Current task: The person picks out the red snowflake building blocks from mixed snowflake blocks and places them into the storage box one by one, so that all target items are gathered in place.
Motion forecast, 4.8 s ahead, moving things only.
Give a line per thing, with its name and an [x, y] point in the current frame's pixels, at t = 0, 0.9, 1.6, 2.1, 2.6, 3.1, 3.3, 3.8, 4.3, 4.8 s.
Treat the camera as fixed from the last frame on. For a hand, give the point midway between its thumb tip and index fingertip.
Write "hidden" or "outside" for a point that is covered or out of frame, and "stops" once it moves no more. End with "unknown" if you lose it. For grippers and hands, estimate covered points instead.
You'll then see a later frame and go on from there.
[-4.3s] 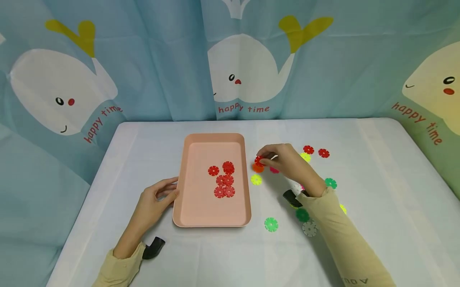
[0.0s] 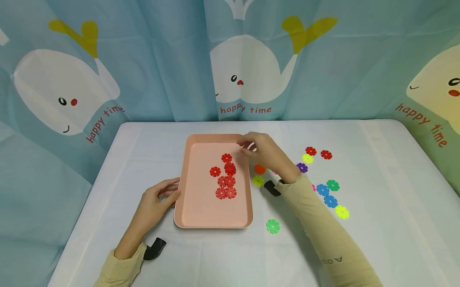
right hand: [248, 148] [277, 147] [295, 149] [303, 150] [310, 151] [315, 151] [316, 152] stops

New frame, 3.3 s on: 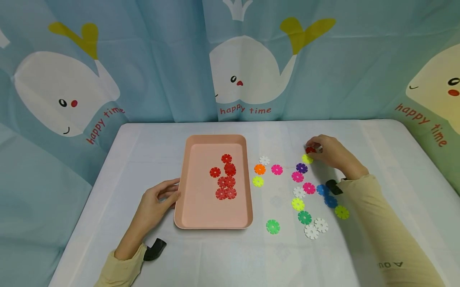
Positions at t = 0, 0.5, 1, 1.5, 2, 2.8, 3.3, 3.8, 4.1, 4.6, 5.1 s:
red snowflake block: [310, 150] [311, 150] [313, 150] [313, 149] [311, 149] [295, 151] [283, 153] [270, 152] [263, 151] [252, 151] [241, 153]
right hand: [316, 152] [318, 152] [319, 152] [319, 153] [316, 152] [301, 154] [291, 154] [278, 152] [270, 151] [261, 150] [250, 152]

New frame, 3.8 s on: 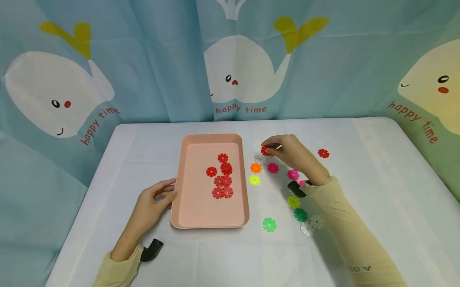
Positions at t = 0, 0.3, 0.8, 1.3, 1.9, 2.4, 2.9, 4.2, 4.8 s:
red snowflake block: [266, 151] [258, 150] [248, 150] [237, 152] [225, 152] [217, 153] [216, 156] [213, 161] [213, 162]
right hand: [273, 150] [266, 150] [257, 149] [245, 151] [233, 152] [226, 152] [224, 154] stops

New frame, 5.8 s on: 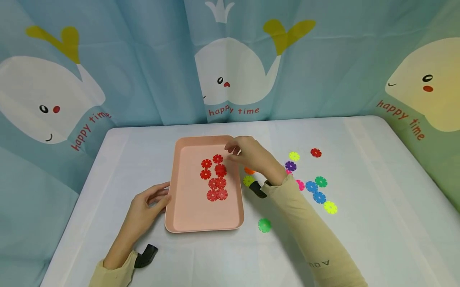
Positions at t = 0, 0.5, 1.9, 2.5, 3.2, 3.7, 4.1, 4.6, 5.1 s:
right hand: [236, 155] [247, 154] [275, 154] [288, 154] [301, 155] [308, 156] [314, 154] [320, 153] [322, 154]

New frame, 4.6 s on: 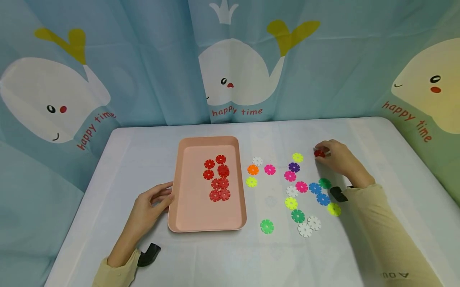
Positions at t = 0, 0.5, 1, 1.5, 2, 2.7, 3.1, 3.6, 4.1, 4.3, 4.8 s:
red snowflake block: [319, 154] [319, 154] [320, 153] [317, 155] [313, 157] [301, 156] [294, 156] [285, 156] [277, 155] [273, 154] [263, 154]
right hand: [324, 154] [326, 156] [327, 156] [326, 156] [322, 155] [310, 154] [303, 154] [295, 154] [288, 154] [283, 153] [273, 152]

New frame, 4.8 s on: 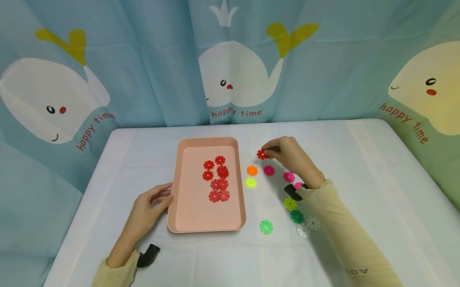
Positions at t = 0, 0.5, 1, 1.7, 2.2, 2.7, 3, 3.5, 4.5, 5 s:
red snowflake block: [262, 155] [252, 154] [243, 152] [234, 151] [227, 149] [224, 149] [221, 149] [219, 150] stops
right hand: [272, 153] [262, 153] [252, 152] [243, 150] [237, 148] [234, 148] [231, 147] [229, 148] stops

